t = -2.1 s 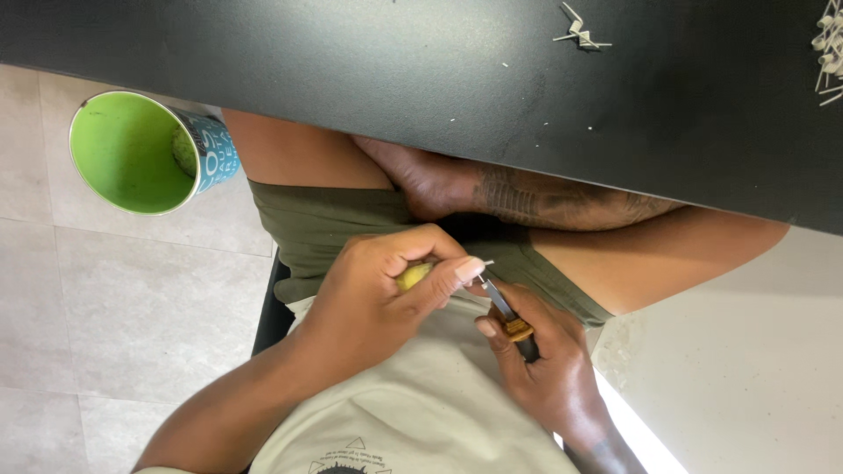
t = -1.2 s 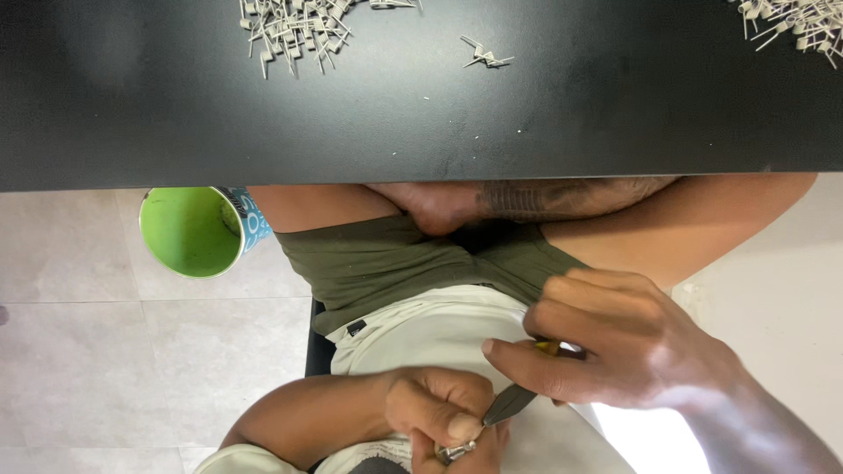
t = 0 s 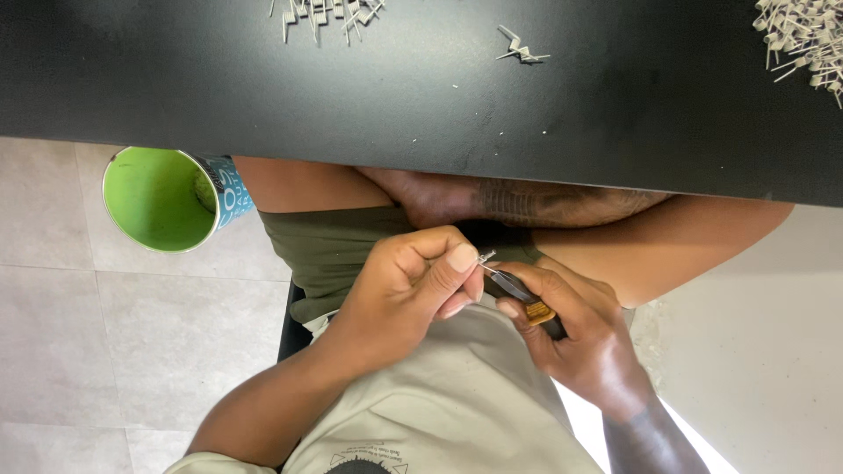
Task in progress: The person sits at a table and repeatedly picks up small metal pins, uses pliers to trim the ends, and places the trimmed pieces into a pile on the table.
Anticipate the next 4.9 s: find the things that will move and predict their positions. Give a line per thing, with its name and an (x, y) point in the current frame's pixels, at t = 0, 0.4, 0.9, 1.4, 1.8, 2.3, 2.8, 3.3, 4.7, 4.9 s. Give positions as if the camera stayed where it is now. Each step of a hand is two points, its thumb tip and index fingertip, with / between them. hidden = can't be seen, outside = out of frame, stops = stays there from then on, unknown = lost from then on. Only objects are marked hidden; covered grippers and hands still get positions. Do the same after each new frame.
yellow and black pliers: (536, 309) (549, 310) (541, 311) (548, 298) (546, 312) (502, 328) (511, 318) (510, 317) (513, 344) (490, 348)
yellow-handled metal rod tool: (482, 258) (453, 301) (456, 291) (460, 287) (469, 272) (403, 322) (392, 336) (408, 338) (406, 348) (405, 346)
small wire coil pin: (483, 262) (488, 273) (481, 267) (479, 245) (470, 265) (407, 318) (391, 333) (406, 334) (398, 325) (400, 325)
left hand: (473, 250)/(469, 298) (481, 251)/(477, 315) (477, 249)/(475, 306) (461, 266)/(475, 245) (455, 272)/(455, 262) (382, 308)/(394, 302) (367, 318)/(372, 317) (396, 312)/(401, 323) (398, 337)/(397, 335) (398, 334)/(389, 333)
right hand: (501, 302)/(499, 270) (516, 300)/(505, 278) (519, 296)/(508, 279) (532, 279)/(512, 265) (573, 273)/(514, 261) (539, 308)/(469, 259) (513, 288)/(460, 248) (515, 271)/(451, 258) (541, 328)/(481, 277) (505, 336)/(457, 287)

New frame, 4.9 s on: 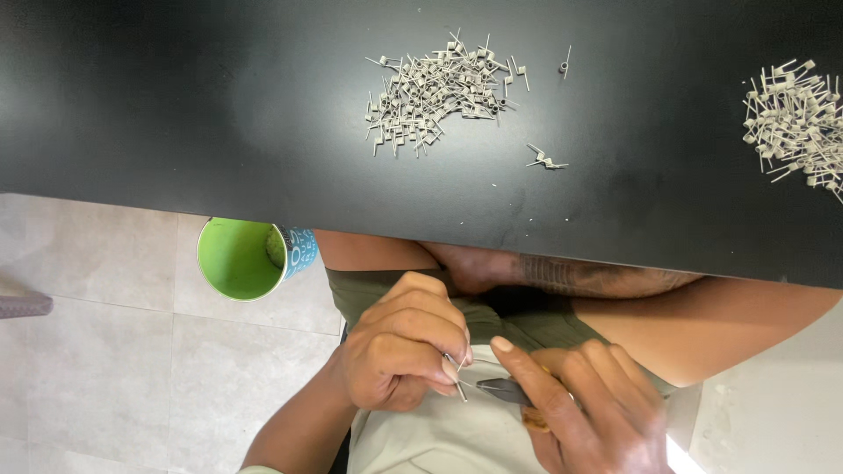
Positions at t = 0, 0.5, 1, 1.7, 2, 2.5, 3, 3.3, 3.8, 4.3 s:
yellow and black pliers: (532, 399) (524, 396) (520, 407) (515, 435) (535, 418) (551, 402) (516, 374) (521, 375) (516, 384) (522, 388)
yellow-handled metal rod tool: (460, 388) (459, 387) (439, 393) (429, 457) (424, 377) (444, 330) (449, 345) (451, 345) (478, 331) (474, 337)
small wire coil pin: (456, 370) (458, 372) (444, 386) (432, 446) (455, 424) (482, 316) (481, 329) (480, 330) (475, 336) (470, 341)
left hand: (454, 377)/(447, 376) (447, 367)/(448, 373) (431, 372)/(435, 378) (416, 432)/(432, 437) (442, 399)/(447, 404) (488, 307)/(467, 334) (484, 317)/(468, 336) (485, 319)/(466, 335) (480, 325)/(461, 340) (476, 332)/(458, 346)
right hand: (546, 389)/(504, 343) (542, 380)/(497, 344) (540, 385)/(484, 351) (521, 399)/(478, 390) (531, 391)/(500, 373) (528, 408)/(518, 367) (493, 380)/(491, 352) (497, 379)/(498, 358) (492, 385)/(492, 351) (496, 387)/(492, 351)

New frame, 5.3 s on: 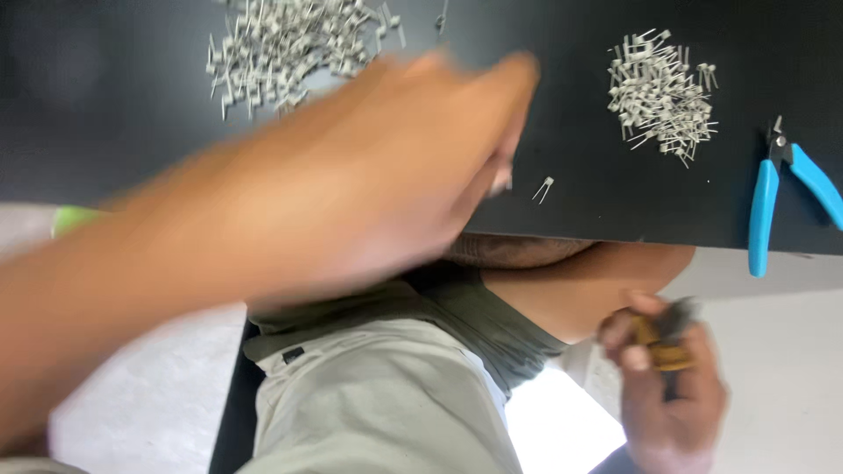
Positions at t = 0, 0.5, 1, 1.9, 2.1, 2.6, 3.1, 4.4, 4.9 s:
yellow and black pliers: (668, 350) (627, 197) (490, 187) (570, 307) (572, 333) (539, 332) (474, 362) (453, 359) (451, 361)
yellow-handled metal rod tool: (501, 184) (453, 317) (401, 460) (392, 325) (405, 334) (392, 333) (354, 331) (359, 326) (364, 319)
small wire coil pin: (442, 147) (442, 147) (438, 151) (494, 260) (497, 305) (443, 305) (407, 309) stops
right hand: (631, 346)/(636, 302) (589, 152)/(619, 166) (460, 163)/(464, 144) (500, 267)/(519, 261) (500, 314)/(524, 299) (498, 327)/(537, 304) (448, 377)/(437, 343) (425, 362)/(426, 334) (423, 362)/(417, 344)

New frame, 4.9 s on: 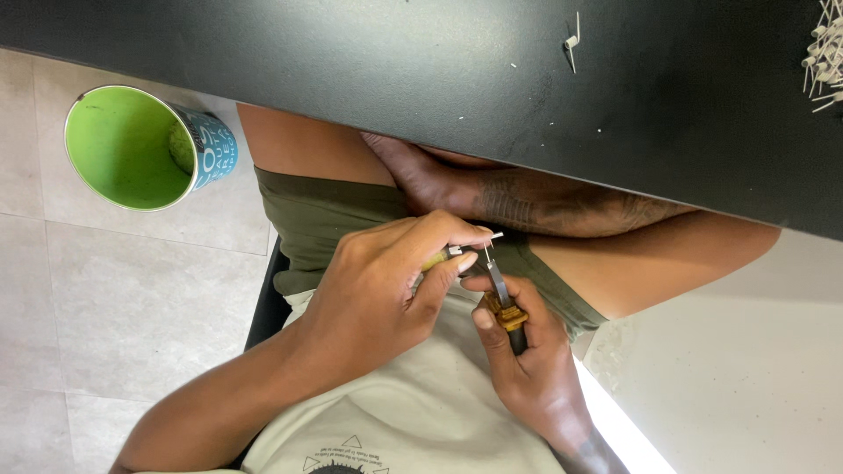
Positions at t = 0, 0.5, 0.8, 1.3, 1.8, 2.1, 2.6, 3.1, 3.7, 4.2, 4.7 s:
yellow and black pliers: (508, 313) (516, 322) (520, 323) (517, 316) (517, 310) (510, 303) (514, 333) (564, 414) (610, 356) (537, 330) (533, 325)
yellow-handled metal rod tool: (440, 257) (435, 261) (427, 280) (477, 260) (473, 252) (425, 266) (425, 275) (452, 463) (460, 371) (466, 293) (464, 286)
small wire coil pin: (487, 245) (481, 256) (488, 272) (486, 258) (486, 250) (478, 248) (481, 275) (466, 454) (494, 353) (518, 267) (515, 262)
left hand: (458, 256)/(478, 242) (459, 264)/(472, 252) (471, 275)/(479, 278) (462, 269)/(481, 252) (471, 251)/(475, 266) (468, 252)/(467, 266) (475, 265)/(474, 297) (466, 453)/outside (535, 390)/(539, 409) (509, 267)/(501, 287) (508, 261)/(501, 284)
right hand: (479, 310)/(469, 290) (489, 316)/(483, 288) (487, 318)/(480, 300) (483, 309)/(473, 294) (484, 305)/(475, 290) (477, 303)/(470, 285) (482, 328)/(469, 302) (539, 404)/(504, 378) (564, 328)/(550, 315) (508, 314)/(510, 282) (503, 311)/(502, 276)

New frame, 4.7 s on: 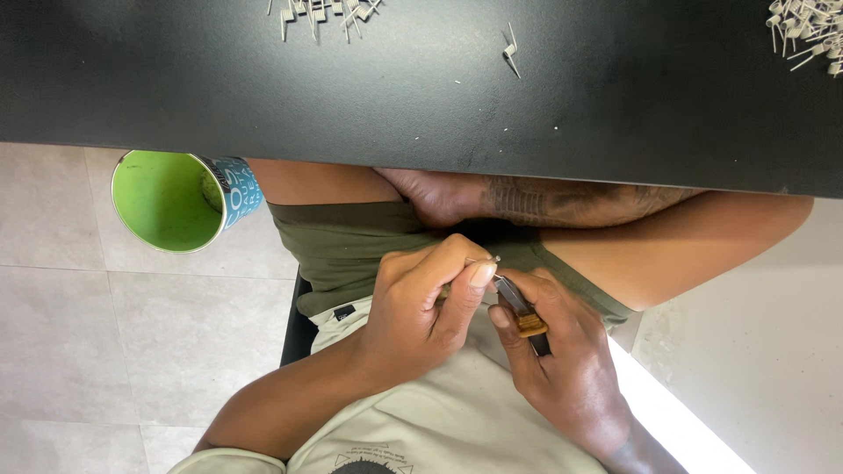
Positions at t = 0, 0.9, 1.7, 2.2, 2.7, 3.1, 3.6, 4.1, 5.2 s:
yellow and black pliers: (528, 323) (553, 307) (553, 296) (550, 304) (517, 313) (480, 337) (501, 310) (500, 310) (492, 341)
yellow-handled metal rod tool: (444, 292) (457, 294) (468, 282) (478, 251) (425, 288) (389, 303) (394, 332) (398, 335) (405, 336)
small wire coil pin: (491, 263) (494, 266) (490, 241) (480, 246) (426, 288) (391, 301) (391, 329) (395, 332) (398, 316)
left hand: (479, 264)/(484, 285) (490, 243)/(481, 304) (468, 259)/(487, 242) (467, 256)/(467, 248) (406, 277)/(418, 273) (372, 289)/(389, 294) (379, 314)/(384, 317) (390, 315)/(386, 319) (399, 323)/(393, 323)
right hand: (496, 311)/(494, 277) (518, 296)/(515, 277) (536, 283)/(526, 274) (590, 278)/(520, 255) (568, 287)/(486, 245) (489, 326)/(457, 252) (521, 270)/(446, 242) (488, 270)/(442, 252) (504, 323)/(460, 275)

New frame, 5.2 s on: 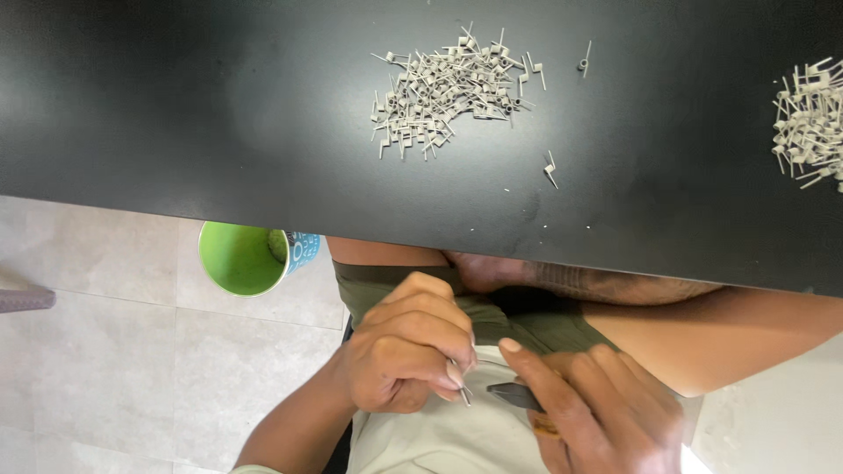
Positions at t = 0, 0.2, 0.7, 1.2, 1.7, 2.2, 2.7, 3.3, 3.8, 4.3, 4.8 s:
yellow and black pliers: (540, 407) (530, 403) (525, 402) (524, 412) (531, 437) (606, 435) (538, 389) (538, 387) (529, 396) (537, 403) (663, 401)
yellow-handled metal rod tool: (464, 394) (461, 392) (462, 389) (443, 404) (442, 454) (455, 391) (464, 349) (465, 356) (489, 342) (486, 347) hidden
small wire coil pin: (458, 375) (457, 375) (460, 373) (445, 392) (447, 440) (486, 337) (499, 337) (499, 339) (490, 346) (482, 351) (579, 357)
left hand: (459, 381)/(453, 381) (457, 374)/(450, 378) (451, 370)/(452, 381) (433, 380)/(439, 386) (434, 427)/(442, 433) (481, 331)/(473, 346) (506, 322)/(484, 345) (501, 327)/(482, 347) (495, 335)/(472, 353) (491, 340)/(466, 360) (573, 317)/(541, 361)
right hand: (550, 391)/(512, 343) (548, 384)/(504, 346) (534, 383)/(502, 339) (536, 394)/(490, 352) (529, 403)/(493, 386) (582, 405)/(558, 375) (511, 391)/(507, 369) (511, 389)/(509, 360) (501, 395)/(504, 368) (505, 399)/(501, 369) (633, 405)/(621, 353)

